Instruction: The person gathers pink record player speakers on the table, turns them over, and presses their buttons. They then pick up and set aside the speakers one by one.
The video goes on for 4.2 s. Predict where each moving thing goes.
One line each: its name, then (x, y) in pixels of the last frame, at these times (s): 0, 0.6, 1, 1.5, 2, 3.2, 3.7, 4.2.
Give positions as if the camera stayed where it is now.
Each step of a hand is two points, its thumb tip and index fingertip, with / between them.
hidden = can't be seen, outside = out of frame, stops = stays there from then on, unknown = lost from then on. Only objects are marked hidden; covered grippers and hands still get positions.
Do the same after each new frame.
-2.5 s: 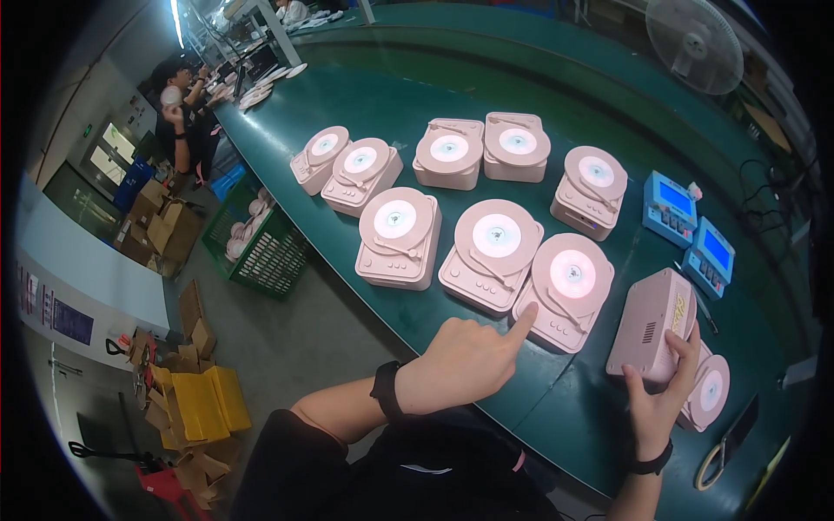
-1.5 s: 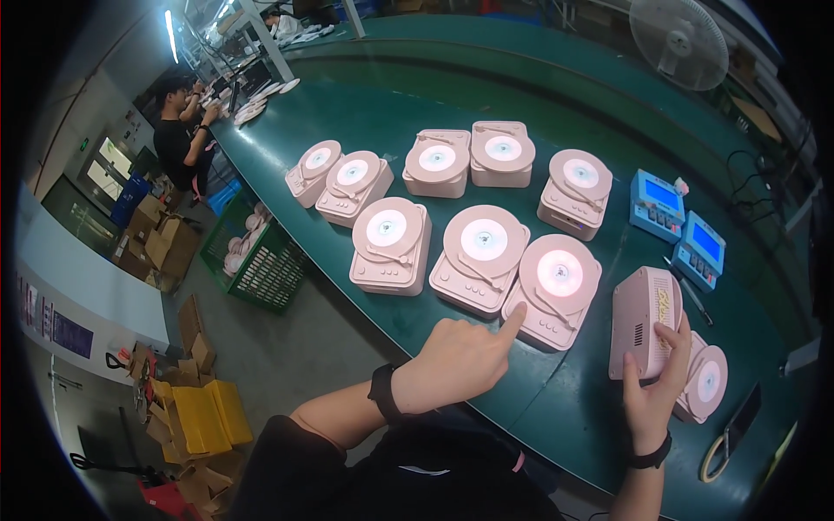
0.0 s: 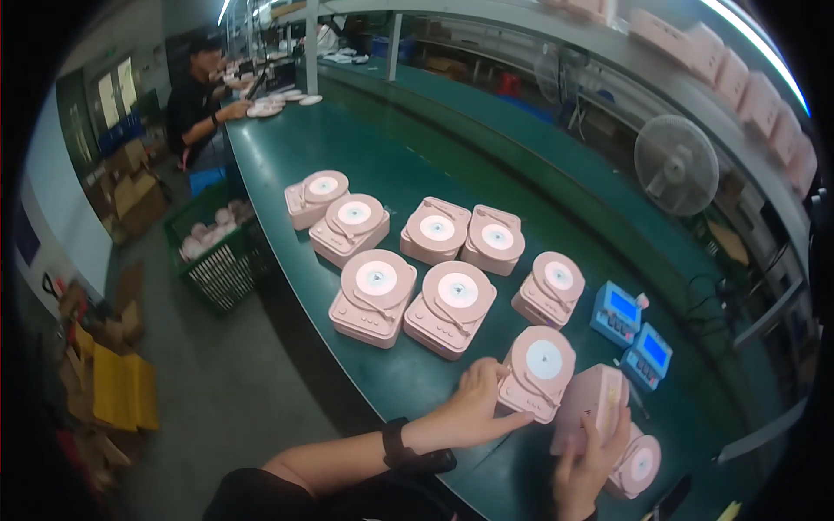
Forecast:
pink record player speaker: (593, 410) (552, 386) (605, 365) (639, 389) (627, 391) (735, 371) (739, 422) (739, 422)
pink record player speaker: (537, 373) (544, 356) (565, 366) (590, 384) (582, 401) (727, 362) (735, 409) (735, 409)
pink record player speaker: (435, 232) (435, 232) (435, 232) (435, 229) (432, 191) (534, 388) stops
left hand: (520, 412)/(494, 359) (565, 393)/(554, 358) (521, 419)/(545, 357) (458, 249)/(450, 230) (429, 188)/(432, 169) (481, 392)/(534, 381) (464, 436)/(496, 365) (443, 447)/(479, 374)
right hand: (566, 442)/(587, 412) (569, 433)/(605, 400) (572, 428)/(616, 396) (556, 424)/(614, 399) (563, 427)/(594, 412) (734, 378)/(750, 376) (733, 396)/(749, 379) (569, 464)/(586, 424)

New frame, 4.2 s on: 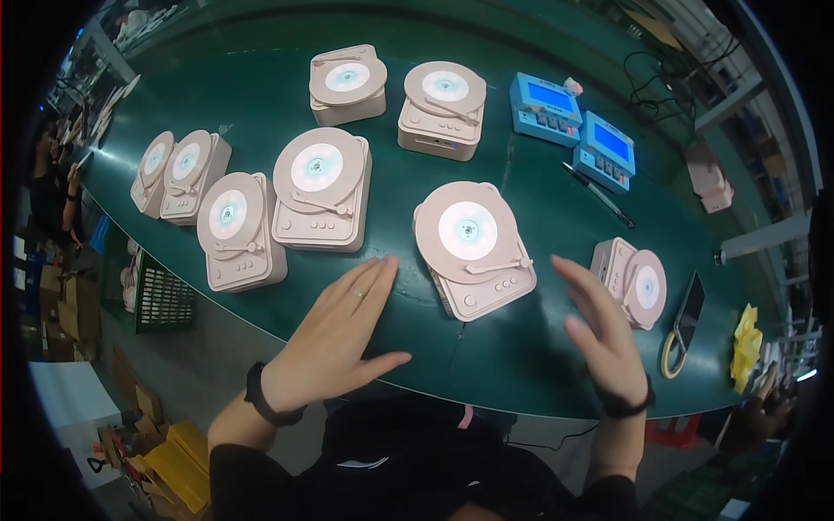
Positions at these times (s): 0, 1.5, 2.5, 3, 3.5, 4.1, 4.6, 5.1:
left hand: (402, 356)/(392, 257) (366, 347)/(366, 334) (358, 343)/(357, 326) (362, 321)/(346, 263) (354, 290)/(327, 220) (333, 281)/(315, 222) (310, 275)/(290, 222) (305, 278)/(290, 231)
right hand: (557, 330)/(559, 266) (509, 283)/(506, 219) (471, 313)/(471, 270) (465, 329)/(467, 308) (468, 324)/(474, 304) (468, 324)/(474, 304) (466, 323)/(470, 304) (480, 322)/(486, 300)

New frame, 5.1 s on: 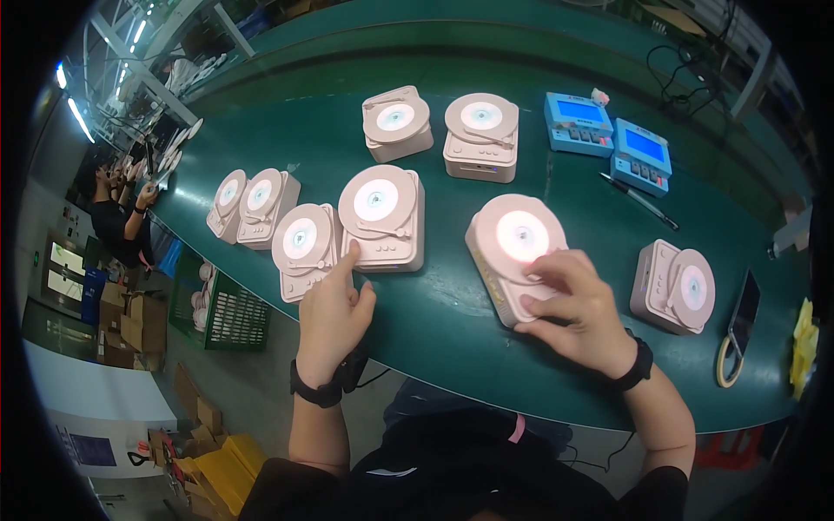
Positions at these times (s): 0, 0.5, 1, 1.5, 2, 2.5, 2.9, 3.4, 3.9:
pink record player speaker: (519, 257) (534, 232) (538, 231) (536, 230) (532, 233) (565, 232) (568, 231) (558, 236) (571, 224)
pink record player speaker: (382, 218) (445, 284) (448, 286) (447, 285) (443, 285) (444, 286) (447, 287) (469, 255) (515, 233)
left hand: (368, 293)/(355, 252) (452, 380)/(456, 323) (459, 383)/(462, 325) (456, 385)/(463, 328) (449, 384)/(457, 330) (448, 380)/(457, 327) (447, 345)/(392, 257) (480, 317)/(435, 191) (484, 293)/(446, 194)
right hand: (526, 329)/(530, 307) (554, 298)/(557, 271) (557, 297)/(560, 269) (555, 296)/(560, 270) (546, 298)/(554, 267) (567, 277)/(594, 219) (567, 276)/(586, 219) (549, 292)/(574, 231) (527, 305)/(560, 253)

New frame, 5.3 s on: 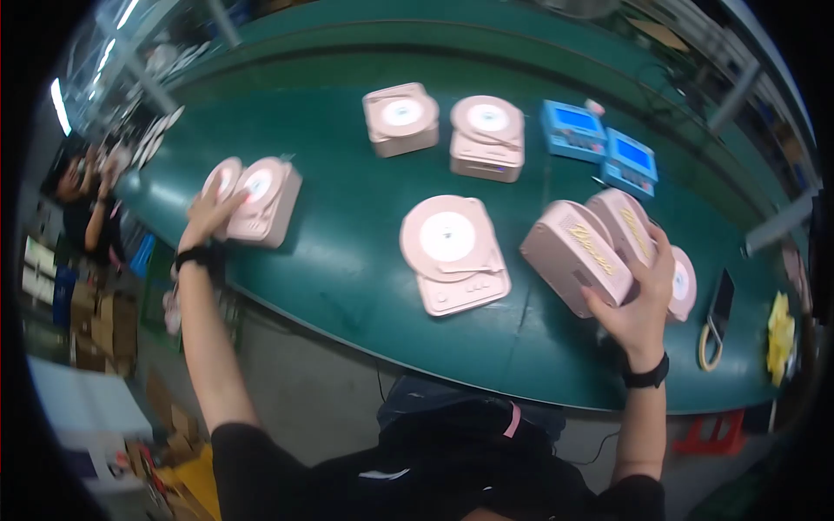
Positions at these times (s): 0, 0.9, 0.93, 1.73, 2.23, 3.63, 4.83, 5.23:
pink record player speaker: (625, 229) (752, 168) (749, 165) (765, 210) stops
pink record player speaker: (577, 258) (736, 163) (733, 162) (758, 198) stops
pink record player speaker: (679, 283) (679, 283) (679, 283) (679, 283) (662, 284) (652, 312) stops
pink record player speaker: (265, 201) (330, 240) (330, 242) (337, 250) (338, 234) (372, 247) stops
pink record player speaker: (223, 189) (292, 196) (293, 199) (296, 200) (296, 192) (309, 197) stops
left hand: (242, 199)/(215, 174) (308, 230)/(277, 184) (308, 232)/(277, 185) (312, 240)/(276, 189) (312, 222)/(276, 183) (489, 216)/(494, 156) (506, 213)/(489, 163) (506, 210)/(490, 160)
right hand: (587, 291)/(618, 246) (732, 165)/(747, 150) (730, 165)/(745, 150) (727, 199)/(727, 181) (625, 318)/(629, 275) (631, 372)/(656, 349) (626, 376)/(657, 351) (623, 376)/(656, 350)

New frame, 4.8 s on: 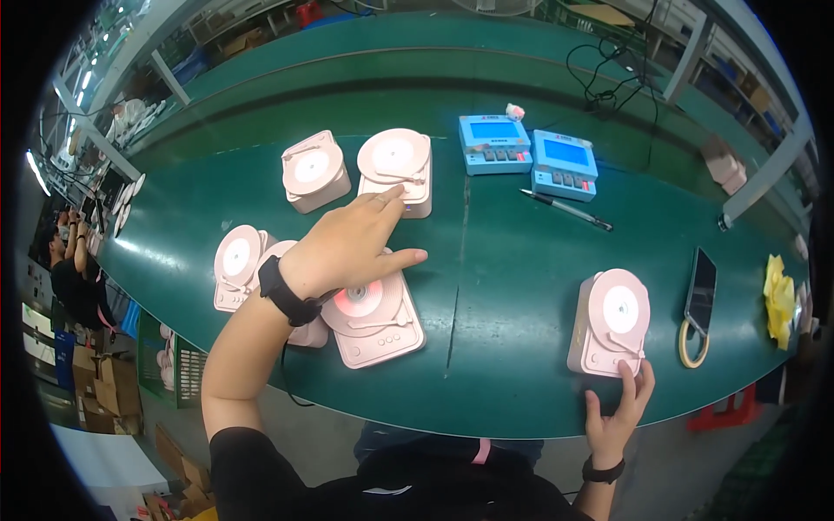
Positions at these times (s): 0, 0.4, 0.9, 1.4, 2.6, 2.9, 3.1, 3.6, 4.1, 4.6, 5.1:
pink record player speaker: (610, 323) (609, 322) (607, 323) (610, 323) (612, 323) (613, 325) (614, 323) (612, 321) (612, 326) (626, 332) (633, 342)
pink record player speaker: (395, 171) (395, 171) (395, 171) (395, 171) (395, 171) (395, 171) (395, 171) (395, 171) (395, 171) (393, 173) (428, 183)
left hand: (415, 254)/(396, 203) (416, 251)/(397, 200) (407, 250)/(401, 197) (395, 249)/(373, 209) (405, 231)/(379, 222) (405, 227)/(378, 220) (404, 226)/(380, 221) (400, 224)/(380, 221) (390, 214)/(366, 215) (374, 164)/(348, 165) (421, 154)/(391, 155)
right hand: (592, 394)/(623, 363) (589, 393)/(623, 362) (575, 399)/(612, 366) (570, 390)/(590, 360) (584, 364)/(604, 356) (584, 359)/(603, 358) (588, 359)/(606, 353) (590, 362)/(606, 351) (587, 375)/(604, 363) (587, 386)/(615, 373) (636, 399)/(663, 365)

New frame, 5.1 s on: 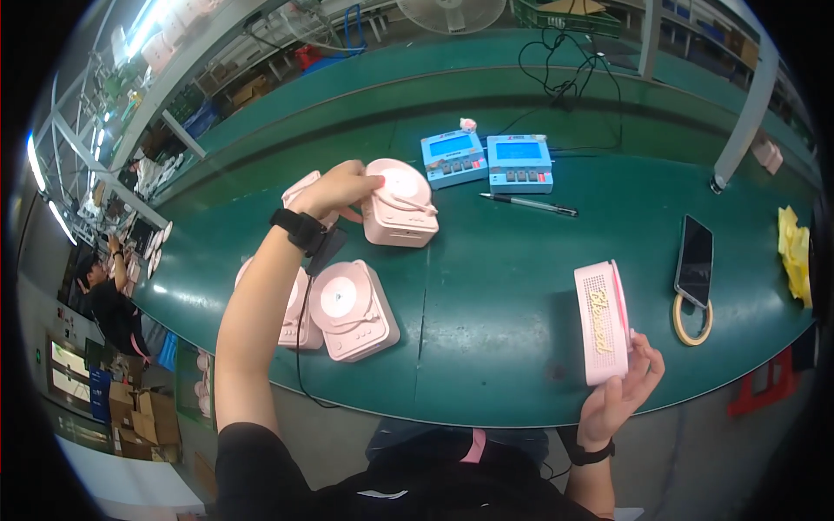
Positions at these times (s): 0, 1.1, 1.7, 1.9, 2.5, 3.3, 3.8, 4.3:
pink record player speaker: (602, 322) (539, 316) (551, 313) (552, 312) (583, 271) (669, 114) (670, 123) (670, 123)
pink record player speaker: (399, 203) (477, 324) (496, 333) (500, 339) (629, 299) (655, 117) stops
pink record player speaker: (353, 310) (353, 310) (353, 310) (353, 310) (353, 310) (404, 311) (416, 301) (523, 269)
pink record player speaker: (300, 309) (300, 309) (300, 309) (300, 309) (300, 309) (336, 315) (356, 303) (445, 285)
pink record player speaker: (245, 276) (245, 276) (245, 276) (245, 276) (245, 276) (270, 300) (289, 304) (365, 291)
left hand: (385, 179)/(367, 184) (465, 408)/(453, 324) (334, 368)/(291, 318) (313, 352)/(272, 313) (321, 352)/(281, 306) (268, 319)/(241, 297) (300, 313)/(266, 279) (358, 294)/(340, 244)
right hand: (614, 383)/(646, 344) (469, 382)/(525, 341) (504, 393)/(538, 347) (504, 385)/(539, 334) (649, 320)/(649, 283) (660, 105)/(684, 95) (610, 171)/(623, 121) (513, 333)/(511, 226)

